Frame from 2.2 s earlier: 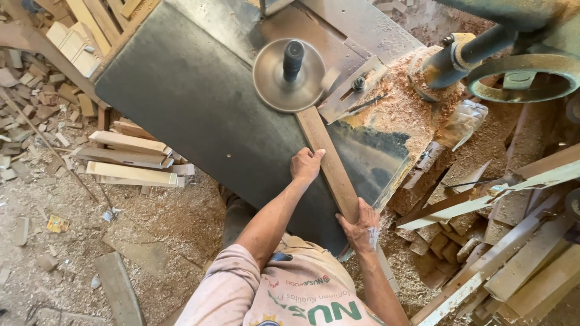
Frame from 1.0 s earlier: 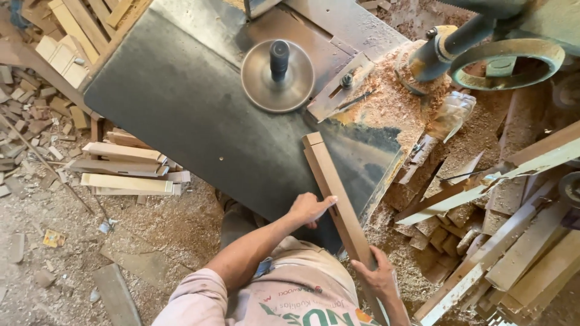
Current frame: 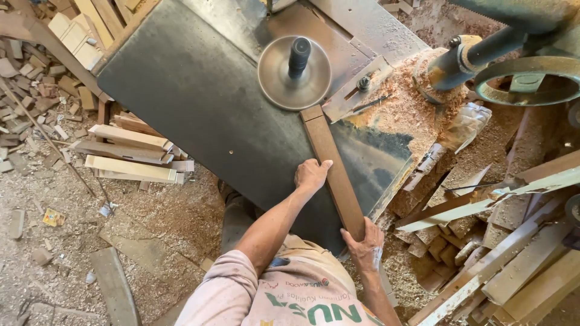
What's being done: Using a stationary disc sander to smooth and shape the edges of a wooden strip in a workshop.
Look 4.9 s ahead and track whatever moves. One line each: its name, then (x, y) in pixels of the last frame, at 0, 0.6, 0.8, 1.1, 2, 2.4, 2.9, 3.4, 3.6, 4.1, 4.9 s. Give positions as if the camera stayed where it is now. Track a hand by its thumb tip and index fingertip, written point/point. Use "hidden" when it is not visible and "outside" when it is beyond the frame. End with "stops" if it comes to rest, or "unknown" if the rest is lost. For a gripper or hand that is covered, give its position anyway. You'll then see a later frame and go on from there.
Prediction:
dark brown wooden strip: (333, 172) (331, 167) (331, 165) (330, 164) (365, 225) (478, 262) (338, 205) (341, 192) (341, 184) (338, 179) (334, 172)
left hand: (329, 160)/(319, 175) (327, 155)/(318, 170) (326, 155)/(319, 168) (324, 153)/(318, 166) (366, 253)/(392, 228) (432, 271)/(453, 231) (357, 245)/(333, 243) (328, 178)/(319, 192) (328, 171)/(320, 183) (327, 165)/(320, 176) (324, 157)/(316, 169)
right hand: (343, 232)/(365, 217) (341, 226)/(364, 212) (338, 225)/(362, 211) (338, 224)/(361, 209) (387, 285)/(403, 263) (464, 312)/outside (353, 275)/(374, 256) (350, 256)/(373, 238) (350, 249)/(372, 234) (348, 245)/(369, 230) (345, 237)/(367, 221)

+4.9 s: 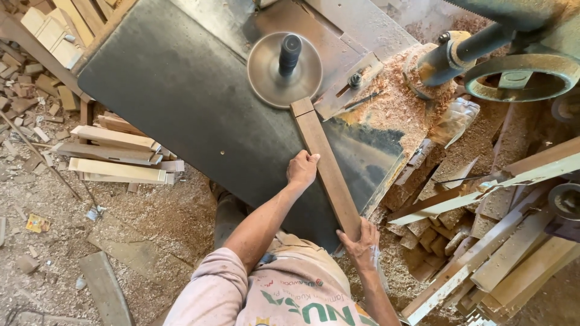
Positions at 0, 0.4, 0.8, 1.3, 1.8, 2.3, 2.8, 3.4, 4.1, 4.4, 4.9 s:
dark brown wooden strip: (326, 168) (324, 165) (323, 163) (326, 167) (346, 209) (340, 202) (333, 184) (328, 176) (326, 170) (325, 167) (324, 164)
left hand: (316, 154)/(309, 166) (314, 151)/(307, 162) (314, 151)/(310, 159) (314, 153)/(310, 163) (357, 207)/(334, 204) (339, 195)/(323, 208) (327, 168)/(316, 182) (322, 159)/(313, 173) (320, 153)/(312, 167) (319, 151)/(311, 165) (319, 148)/(309, 162)
right hand: (339, 233)/(360, 216) (336, 229)/(357, 214) (332, 229)/(355, 214) (336, 235)/(355, 218) (356, 287)/(377, 263) (356, 270)/(369, 255) (346, 251)/(365, 236) (343, 242)/(362, 226) (341, 236)/(361, 221) (340, 233)/(360, 218) (339, 231)/(359, 216)

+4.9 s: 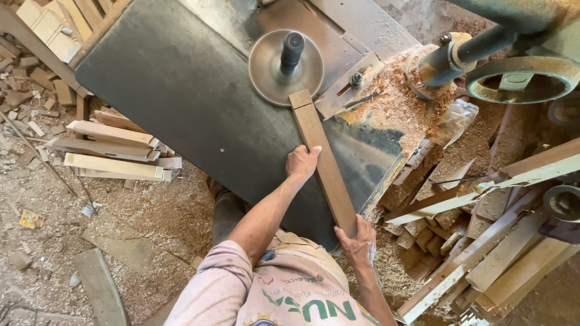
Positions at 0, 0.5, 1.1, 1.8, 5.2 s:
dark brown wooden strip: (324, 162) (325, 162) (321, 207) (182, 186) (90, 145)
left hand: (318, 146)/(308, 160) (317, 146)/(309, 156) (288, 222)/(276, 224) (134, 253)/(142, 259) unknown
right hand: (337, 228)/(357, 214) (336, 230)/(355, 215) (342, 243)/(345, 230) (120, 208)/(140, 196) (83, 27)/(97, 24)

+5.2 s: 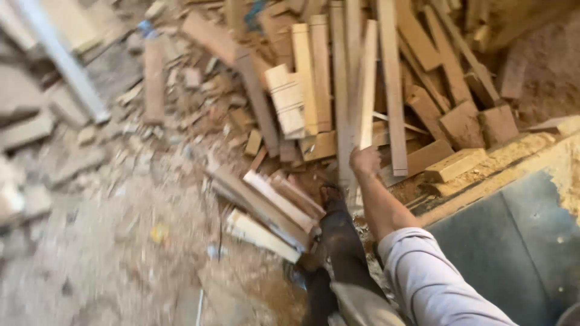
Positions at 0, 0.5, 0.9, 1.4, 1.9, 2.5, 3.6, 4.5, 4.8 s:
long pale wooden strip: (366, 104) (312, 283) outside outside outside outside outside outside outside
right hand: (356, 147)/(370, 151) outside outside outside outside outside outside outside outside

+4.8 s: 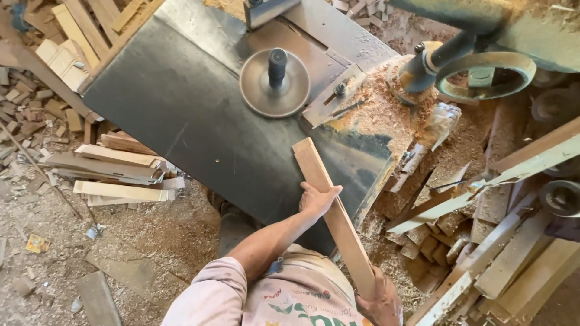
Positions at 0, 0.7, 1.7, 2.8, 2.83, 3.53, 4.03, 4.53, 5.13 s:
long pale wooden strip: (336, 217) (331, 215) (323, 190) (321, 184) (321, 184) (356, 238) (504, 292) (326, 188) (329, 206)
left hand: (339, 187)/(307, 187) (314, 182)/(296, 185) (309, 157)/(301, 170) (307, 152)/(299, 166) (307, 152)/(299, 166) (349, 215)/(343, 210) (444, 311)/(463, 264) (317, 215)/(309, 208) (317, 181)/(305, 192)
right hand: (358, 297)/(374, 267) (355, 292)/(371, 283) (340, 264)/(360, 247) (340, 258)/(355, 242) (339, 257)/(355, 242) (423, 319)/outside outside (351, 276)/(371, 260) (349, 278)/(369, 264)

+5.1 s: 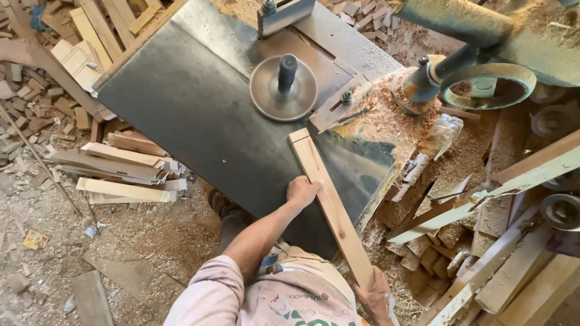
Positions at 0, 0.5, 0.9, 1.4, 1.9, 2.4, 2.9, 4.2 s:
long pale wooden strip: (333, 206) (330, 194) (327, 189) (326, 186) (326, 187) (339, 220) (340, 227) (329, 195)
left hand: (321, 181)/(309, 191) (319, 170)/(311, 180) (317, 166)/(308, 175) (315, 162)/(306, 172) (315, 161)/(306, 171) (345, 195)/(320, 202) (333, 196)/(319, 213) (317, 166)/(309, 179)
right hand: (351, 280)/(370, 266) (345, 269)/(365, 256) (341, 265)/(362, 251) (339, 261)/(359, 247) (339, 261)/(359, 247) (360, 308)/(384, 282) (366, 309)/(373, 299) (350, 278)/(367, 259)

